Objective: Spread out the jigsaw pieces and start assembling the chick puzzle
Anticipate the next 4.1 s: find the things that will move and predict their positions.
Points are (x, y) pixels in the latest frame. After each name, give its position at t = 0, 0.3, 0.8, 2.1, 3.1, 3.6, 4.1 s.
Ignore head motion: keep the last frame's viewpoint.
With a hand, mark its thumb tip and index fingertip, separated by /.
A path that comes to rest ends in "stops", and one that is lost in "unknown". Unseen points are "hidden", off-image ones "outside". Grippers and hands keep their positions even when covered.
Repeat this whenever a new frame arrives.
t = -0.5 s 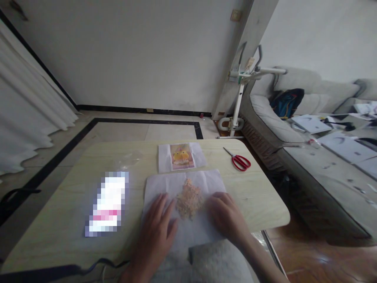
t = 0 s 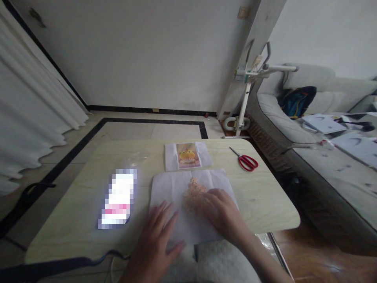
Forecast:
left hand: (180, 236)/(180, 213) (181, 242)/(184, 222) (174, 241)/(184, 235) (186, 205)/(191, 199) (178, 240)/(185, 234) unknown
right hand: (203, 207)/(198, 196) (187, 215)/(184, 194) (188, 206)/(184, 200) (200, 204)/(196, 200) (199, 209)/(195, 191) (187, 209)/(182, 194) (190, 207)/(188, 190)

